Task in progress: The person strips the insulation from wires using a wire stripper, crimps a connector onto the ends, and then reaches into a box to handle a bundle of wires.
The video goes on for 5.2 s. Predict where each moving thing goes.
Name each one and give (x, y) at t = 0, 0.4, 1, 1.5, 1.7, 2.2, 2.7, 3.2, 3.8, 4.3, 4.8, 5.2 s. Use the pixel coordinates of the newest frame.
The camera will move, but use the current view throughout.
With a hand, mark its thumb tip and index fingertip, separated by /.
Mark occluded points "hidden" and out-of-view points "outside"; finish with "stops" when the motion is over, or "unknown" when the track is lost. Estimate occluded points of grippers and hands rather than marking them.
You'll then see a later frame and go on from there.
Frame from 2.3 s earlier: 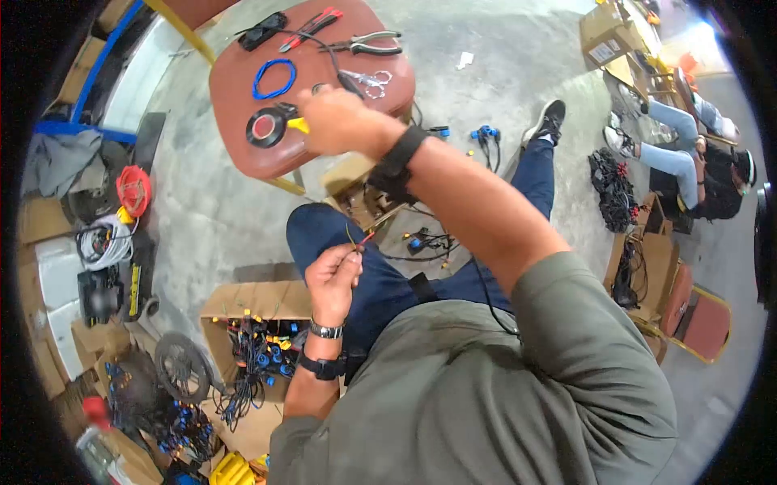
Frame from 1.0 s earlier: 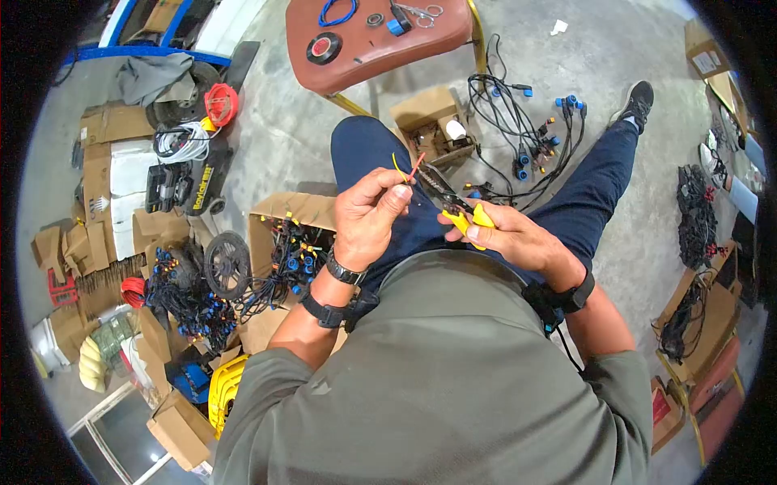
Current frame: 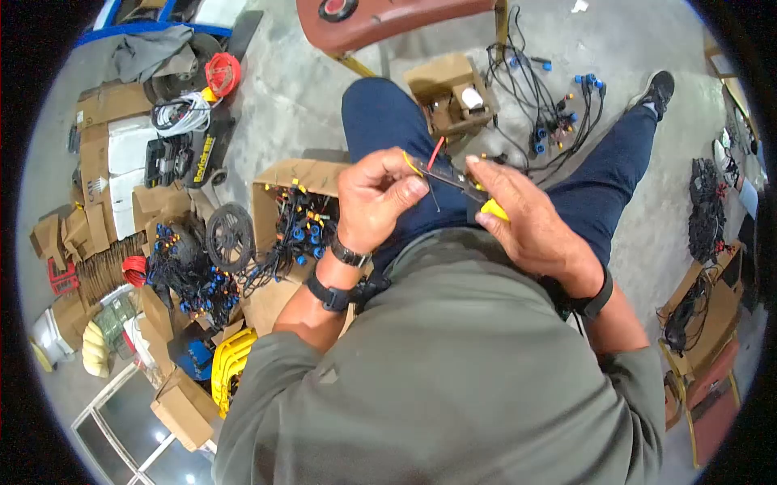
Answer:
yellow-handled wire stripper: (469, 189) (458, 193) (461, 206) (458, 210) (456, 210) (455, 212) (452, 217) (451, 219) (451, 219) (454, 217) (436, 143) (383, 136)
black cable with red, yellow and black wire ends: (424, 173) (413, 195) (423, 211) (421, 216) (419, 216) (417, 218) (414, 222) (413, 224) (413, 223) (416, 218) (393, 127) (334, 127)
left hand: (421, 186)/(417, 175) (412, 203)/(408, 187) (417, 223)/(414, 203) (418, 220)/(415, 202) (416, 218)/(413, 204) (416, 222)/(413, 206) (414, 227)/(413, 210) (414, 229)/(411, 212) (415, 231)/(411, 208) (415, 231)/(415, 205) (396, 135)/(391, 126) (347, 138)/(342, 124)
right hand: (483, 217)/(474, 162) (483, 216)/(467, 159) (485, 221)/(468, 165) (485, 218)/(464, 170) (485, 216)/(464, 170) (482, 218)/(464, 174) (482, 221)/(461, 178) (481, 222)/(460, 180) (482, 225)/(460, 185) (484, 223)/(465, 187) (458, 182)/(453, 117) (403, 181)/(390, 105)

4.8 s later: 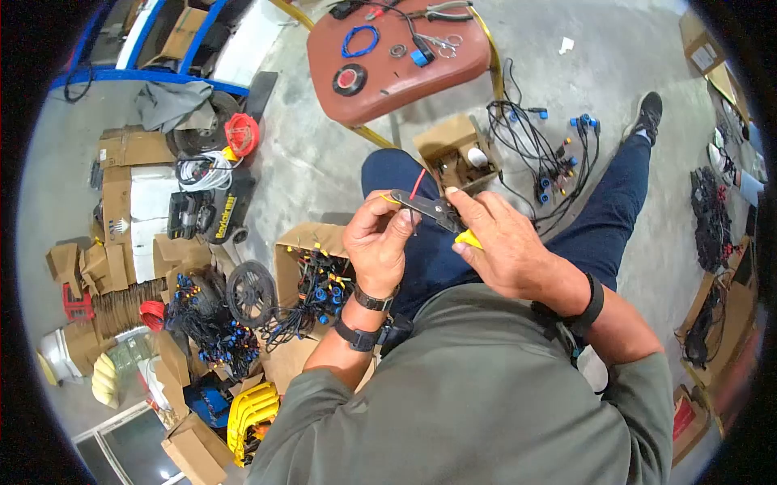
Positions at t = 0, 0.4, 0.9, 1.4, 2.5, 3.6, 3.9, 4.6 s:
yellow-handled wire stripper: (443, 216) (398, 214) (387, 216) (407, 207) (438, 224) (434, 223) (424, 226) (413, 236)
black cable with red, yellow and black wire ends: (407, 205) (358, 208) (344, 221) (361, 215) (396, 238) (390, 231) (379, 229) (372, 224)
left hand: (409, 212)/(405, 204) (370, 219)/(365, 205) (353, 229)/(365, 207) (366, 225)/(380, 221) (401, 246)/(402, 254) (406, 242)/(407, 236) (397, 241)/(398, 226) (388, 237)/(378, 237)
right hand: (464, 247)/(456, 192) (417, 251)/(403, 187) (411, 250)/(388, 182) (431, 239)/(408, 174) (470, 245)/(442, 194) (460, 250)/(442, 195) (439, 264)/(427, 204) (434, 277)/(411, 225)

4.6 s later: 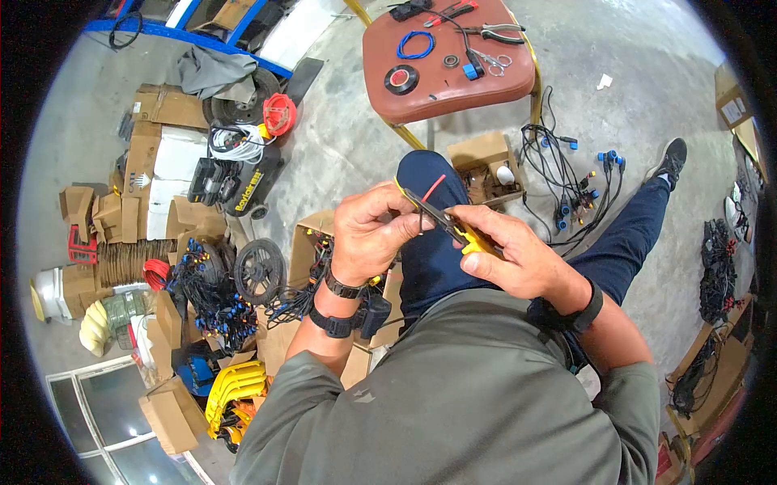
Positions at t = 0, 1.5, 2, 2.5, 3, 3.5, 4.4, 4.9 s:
yellow-handled wire stripper: (450, 226) (507, 244) (499, 253) (495, 252) (492, 249) (486, 272) (482, 279) (482, 280)
black cable with red, yellow and black wire ends: (416, 207) (442, 214) (452, 224) (464, 232) (468, 238) (462, 271) (457, 280) (455, 283)
left hand: (429, 222)/(420, 220) (448, 225)/(450, 213) (449, 237)/(453, 226) (461, 237)/(465, 238) (467, 243)/(468, 244) (463, 277)/(454, 263) (458, 282)/(454, 266) (458, 283)/(455, 267)
right hand: (465, 265)/(450, 216) (516, 267)/(506, 244) (512, 279)/(500, 259) (503, 276)/(491, 253) (498, 277)/(488, 248) (506, 280)/(490, 237) (504, 280)/(490, 244) unknown

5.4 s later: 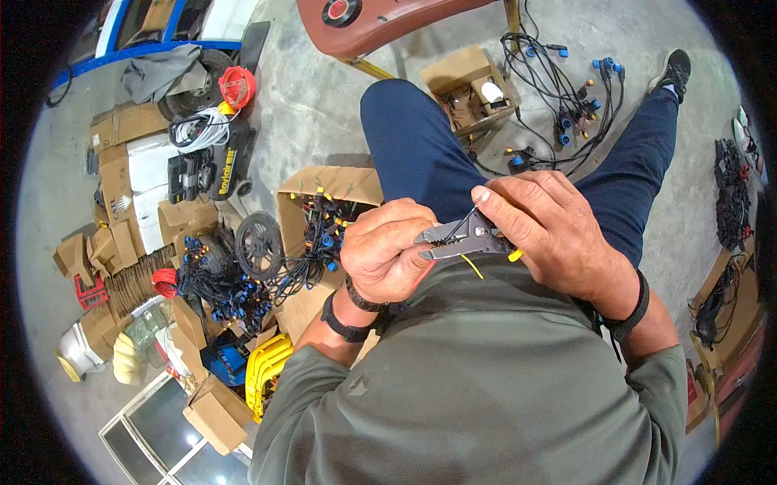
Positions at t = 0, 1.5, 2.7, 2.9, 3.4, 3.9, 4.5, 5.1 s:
yellow-handled wire stripper: (478, 236) (462, 209) (434, 132) (429, 132) (429, 135) (447, 144) (459, 155) (464, 152)
black cable with red, yellow and black wire ends: (439, 246) (428, 213) (385, 136) (377, 139) (376, 155) (400, 166) (417, 176) (418, 167)
left hand: (446, 247)/(437, 226) (432, 214)/(429, 203) (389, 139)/(395, 139) (382, 146)/(390, 147) (372, 160)/(394, 159) (389, 169)/(409, 169) (404, 177)/(427, 180) (409, 166)/(426, 171)
right hand: (508, 231)/(480, 192) (502, 212)/(475, 173) (457, 156)/(434, 109) (455, 151)/(428, 104) (461, 131)/(423, 100) (477, 135)/(442, 108) (488, 146)/(462, 125) (493, 163)/(467, 123)

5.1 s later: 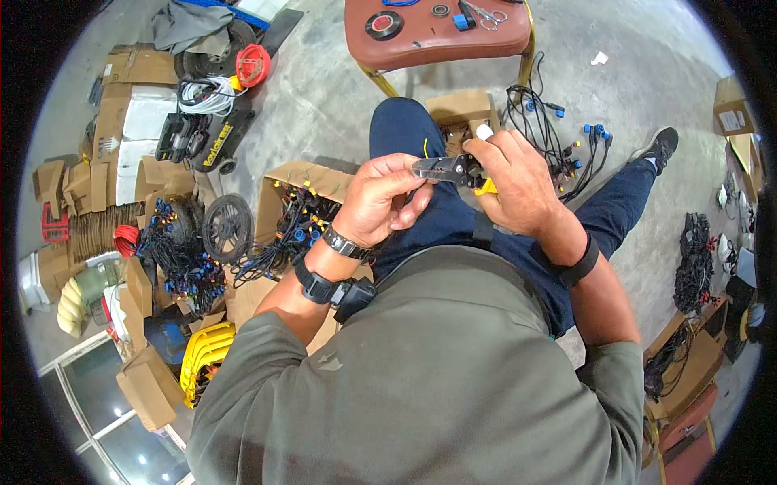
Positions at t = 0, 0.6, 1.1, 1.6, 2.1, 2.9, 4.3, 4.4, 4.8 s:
yellow-handled wire stripper: (463, 170) (475, 186) (487, 196) (512, 181) (503, 201) (494, 213) stops
black cable with red, yellow and black wire ends: (424, 172) (434, 193) (451, 202) (471, 171) (482, 178) (481, 198) (478, 204) stops
left hand: (416, 169)/(429, 177) (426, 195)/(443, 196) (444, 202)/(452, 207) (468, 173)/(474, 175) (480, 183)/(480, 179) (482, 203)/(474, 204) (480, 206)/(472, 207) stops
right hand: (483, 184)/(472, 147) (500, 187)/(478, 165) (506, 200)/(493, 178) (505, 196)/(504, 163) (496, 217)/(483, 206) (492, 234)/(480, 219) (491, 236)/(482, 230) (491, 237)/(482, 231) (490, 238)/(480, 221)

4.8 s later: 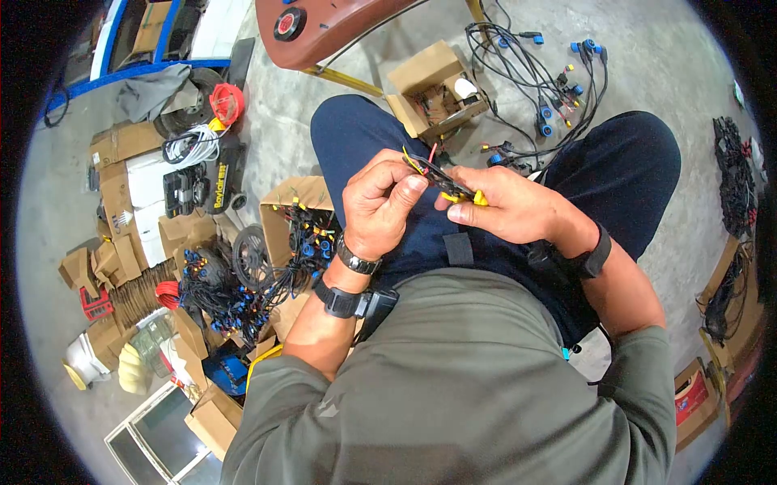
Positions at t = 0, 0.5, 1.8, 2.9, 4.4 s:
yellow-handled wire stripper: (450, 186) (455, 173) (446, 158) (458, 152) (437, 164)
black cable with red, yellow and black wire ends: (422, 176) (423, 167) (410, 173) (381, 94) (385, 155)
left hand: (422, 177)/(417, 185) (441, 177)/(429, 177) (444, 159)/(414, 187) (414, 90)/(406, 95) (385, 165)/(383, 155)
right hand: (452, 214)/(438, 196) (448, 194)/(446, 179) (445, 172)/(448, 172) (466, 165)/(468, 154) (436, 186)/(432, 181)

